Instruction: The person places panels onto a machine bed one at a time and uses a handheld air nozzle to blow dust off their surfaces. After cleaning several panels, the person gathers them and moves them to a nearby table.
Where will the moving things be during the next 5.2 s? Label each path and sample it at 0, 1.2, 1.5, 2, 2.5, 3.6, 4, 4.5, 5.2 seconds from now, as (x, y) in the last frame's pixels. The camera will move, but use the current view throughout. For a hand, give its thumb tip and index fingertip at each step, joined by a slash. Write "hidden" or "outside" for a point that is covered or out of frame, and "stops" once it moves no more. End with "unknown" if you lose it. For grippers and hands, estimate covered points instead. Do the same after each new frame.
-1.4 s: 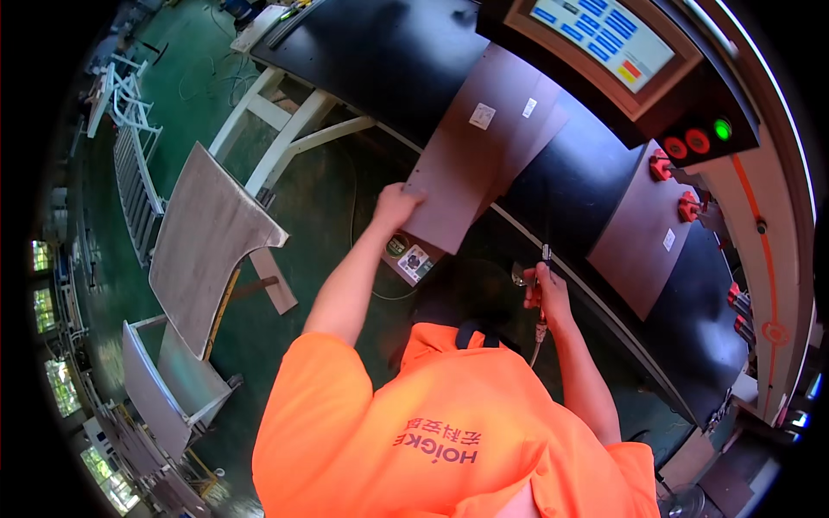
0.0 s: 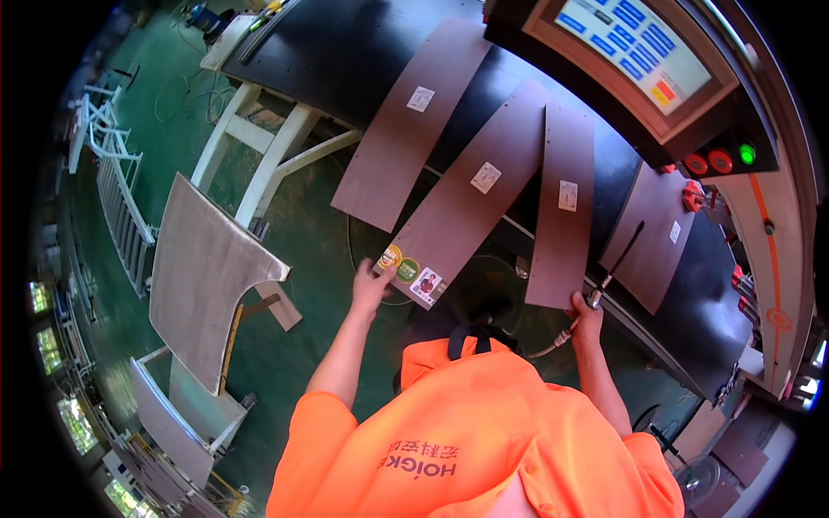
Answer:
air blow gun with long black nozzle: (597, 295) (536, 222) (557, 189) (563, 246) (575, 283) (603, 409) (617, 399) (624, 393) (619, 388)
long brown panel with white label: (409, 123) (409, 123) (408, 119) (390, 119) (435, 144) (497, 159) stops
long brown panel with colorful stickers: (474, 194) (492, 214) (496, 191) (504, 169) stops
narrow brown panel: (565, 207) (582, 197) stops
left hand: (390, 267)/(374, 256) (428, 332)/(440, 317) (404, 226)/(388, 185) (341, 227)/(344, 193) (374, 208)/(374, 188) (629, 276)/(621, 227) unknown
right hand: (577, 294)/(576, 291) (513, 240)/(531, 220) (535, 204)/(539, 197) (554, 251)/(543, 262) (569, 286)/(555, 285) (601, 414)/(591, 419) (615, 405)/(607, 414) (623, 399)/(613, 406) (621, 396)/(614, 403)

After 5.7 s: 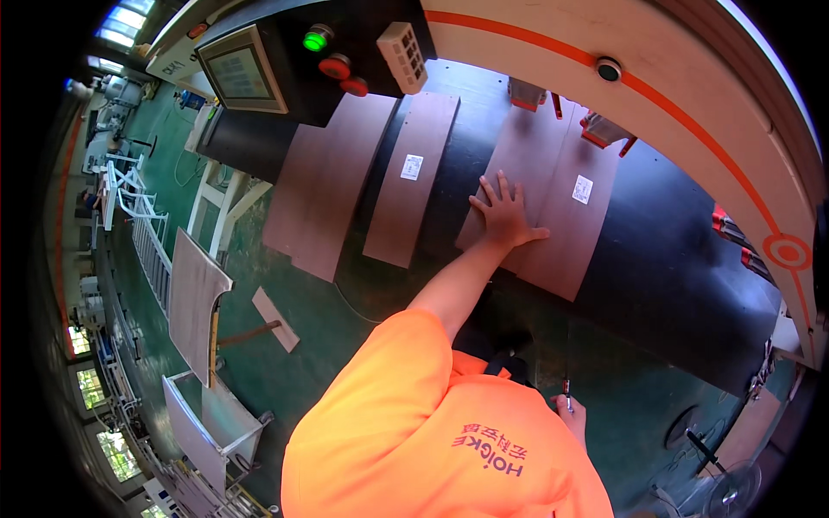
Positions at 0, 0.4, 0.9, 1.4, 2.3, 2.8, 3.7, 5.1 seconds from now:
air blow gun with long black nozzle: (567, 392) (632, 404) (618, 385) (480, 321) (524, 302) (604, 287) (553, 328) (562, 299)
long brown panel with white label: (298, 175) (298, 175) (298, 175) (302, 183) (312, 181) (361, 217) (503, 206) (502, 188)
long brown panel with colorful stickers: (339, 185) (339, 185) (339, 185) (355, 184) (475, 250) (565, 243) (558, 234) (555, 217)
short plain brown panel: (512, 181) (612, 237) (703, 336) stops
short brown panel with white label: (574, 210) (653, 273) (720, 365) stops
left hand: (546, 232)/(516, 183) (632, 301)/(622, 254) (566, 288)/(570, 260) (315, 249)/(319, 252) (293, 201)/(296, 218) (320, 284)/(325, 296) (454, 315)/(478, 277) (463, 294)/(486, 256)
right hand: (561, 397)/(555, 403) (629, 407)/(617, 409) (618, 389)/(605, 392) (474, 327)/(477, 339) (490, 318)/(500, 305) (592, 288)/(589, 297) (539, 341)/(559, 324) (550, 315)/(567, 294)

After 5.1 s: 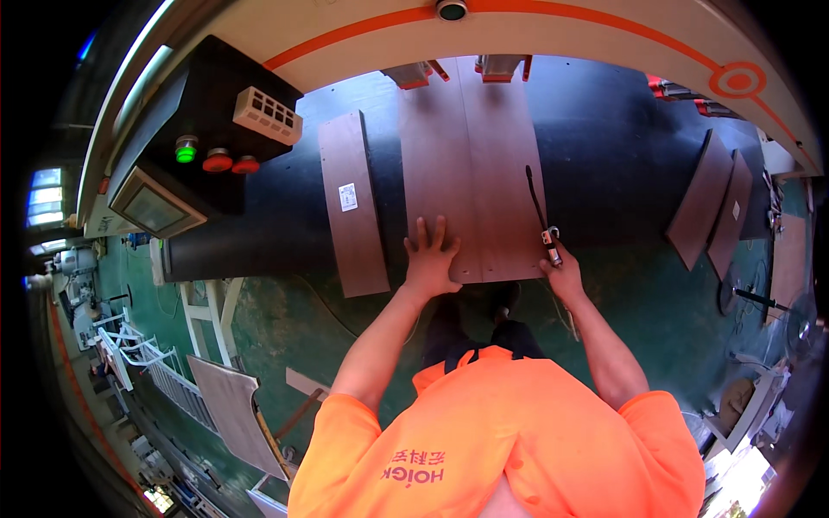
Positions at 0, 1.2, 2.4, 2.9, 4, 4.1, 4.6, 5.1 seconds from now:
air blow gun with long black nozzle: (549, 242) (596, 229) (544, 334) (545, 332) (530, 327) (536, 339) (582, 322) (601, 301)
narrow brown panel: (351, 206) (351, 206) (285, 210) (291, 230) (279, 227) (292, 216) stops
left hand: (456, 287)/(458, 241) (495, 216)/(449, 182) (319, 237)/(289, 234) (311, 246)/(310, 244) (399, 230)/(365, 208) (469, 230)/(428, 191) (485, 228)/(430, 190) (482, 229)/(429, 191)
right hand: (546, 262)/(551, 235) (597, 242)/(585, 261) (546, 343)/(536, 358) (548, 337)/(532, 346) (535, 338)/(527, 353) (538, 347)/(528, 360) (583, 331)/(573, 343) (604, 310)/(596, 323)

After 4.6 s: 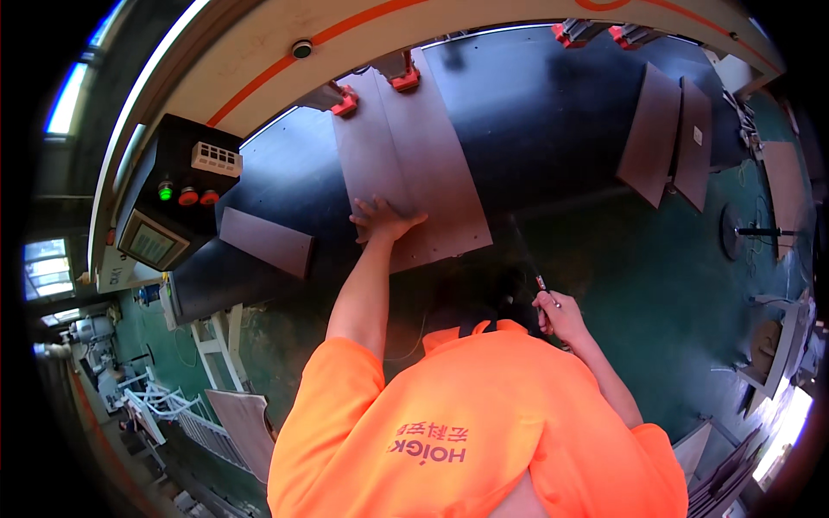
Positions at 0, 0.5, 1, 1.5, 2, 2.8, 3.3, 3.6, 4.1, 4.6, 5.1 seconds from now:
air blow gun with long black nozzle: (541, 285) (553, 258) (555, 261) (552, 264) (550, 262) (544, 267) (542, 254) (527, 257) (526, 232) (524, 238) (454, 234)
long brown panel with white label: (381, 179) (381, 179) (381, 179) (381, 179) (381, 179) (381, 179) (381, 179) (381, 179) (374, 175) (438, 171) (419, 175)
long brown panel with colorful stickers: (438, 158) (438, 158) (438, 158) (438, 158) (438, 158) (438, 158) (438, 158) (438, 158) (438, 158) (492, 140) (470, 145)
right hand: (544, 293)/(539, 308) (557, 266)/(555, 282) (558, 270)/(560, 287) (556, 273)/(558, 290) (555, 270)/(556, 286) (548, 275)/(551, 290) (546, 262)/(546, 278) (530, 265)/(537, 280) (528, 236)/(530, 257) (516, 256)/(526, 234) (469, 239)/(453, 221)

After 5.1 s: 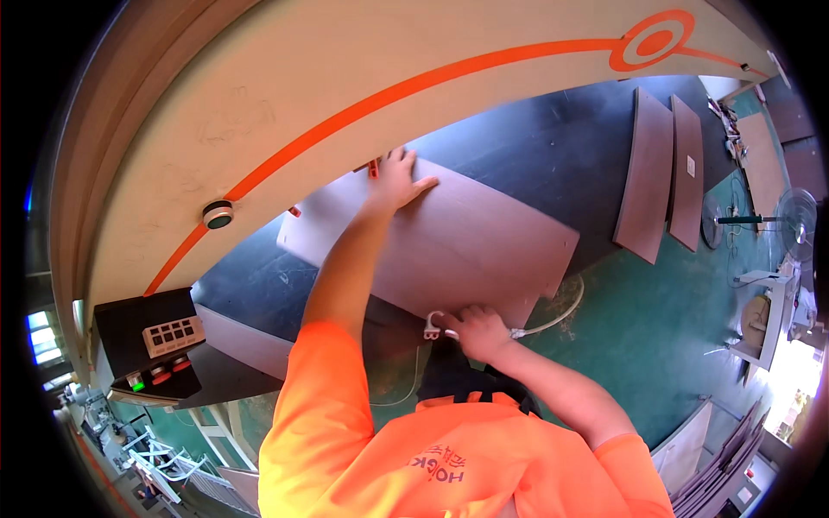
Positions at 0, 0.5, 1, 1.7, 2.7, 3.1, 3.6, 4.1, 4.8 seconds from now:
air blow gun with long black nozzle: (447, 329) (501, 267) (455, 215) (449, 259) (450, 251) (441, 299) (382, 333) (541, 389) (542, 378)
long brown panel with white label: (402, 275) (455, 302) (443, 271) (421, 250) stops
long brown panel with colorful stickers: (453, 223) (421, 220) (372, 281) (357, 274) (363, 279) (354, 277) stops
left hand: (437, 179)/(414, 151) (402, 268)/(375, 248) (402, 339)/(372, 328) (404, 372)/(391, 334) (409, 373)/(395, 332) (413, 276)/(355, 261) (409, 273)/(356, 261) (411, 277)/(361, 261) (419, 361)/(376, 339)
right hand: (463, 332)/(444, 315) (494, 289)/(519, 252) (454, 236)/(459, 205) (453, 289)/(457, 244) (451, 279)/(454, 237) (432, 328)/(434, 313) (376, 358)/(377, 354) (543, 391)/(553, 401) (544, 385)/(549, 396)

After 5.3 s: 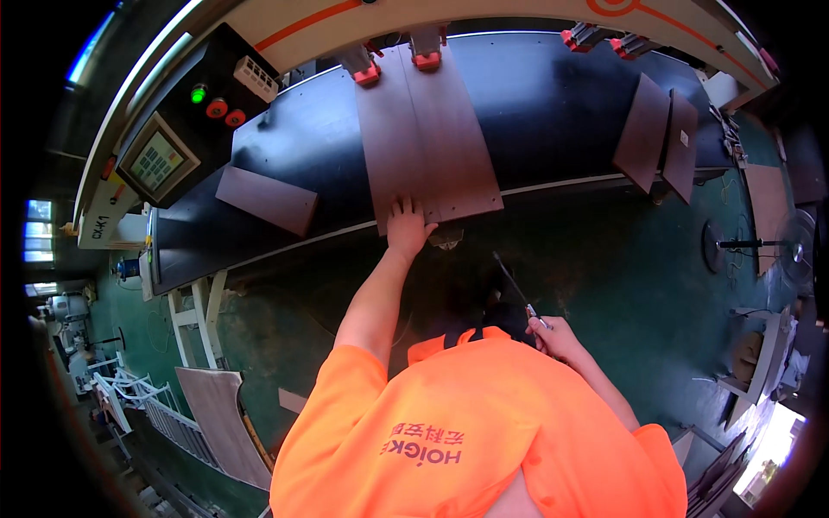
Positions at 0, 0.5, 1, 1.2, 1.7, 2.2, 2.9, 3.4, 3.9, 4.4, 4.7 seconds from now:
air blow gun with long black nozzle: (532, 313) (516, 320) (524, 305) (532, 282) (487, 196) (483, 199) (510, 209) (517, 239) (509, 246) (510, 216) (504, 186)
left hand: (435, 226)/(415, 199) (444, 223)/(422, 213) (437, 226)/(420, 208) (420, 227)/(405, 201) (408, 235)/(399, 210) (405, 241)/(396, 219) (449, 227)/(437, 192) (443, 228)/(428, 190) (414, 232)/(408, 201) (410, 233)/(408, 205) (402, 237)/(401, 211)
right hand: (533, 319)/(533, 335) (514, 328)/(514, 342) (523, 313)/(518, 326) (524, 292)/(525, 302) (490, 218)/(497, 190) (487, 222)/(495, 200) (506, 219)/(517, 236) (519, 241)/(515, 263) (511, 249)/(510, 272) (511, 218)/(509, 241) (508, 188)/(507, 210)

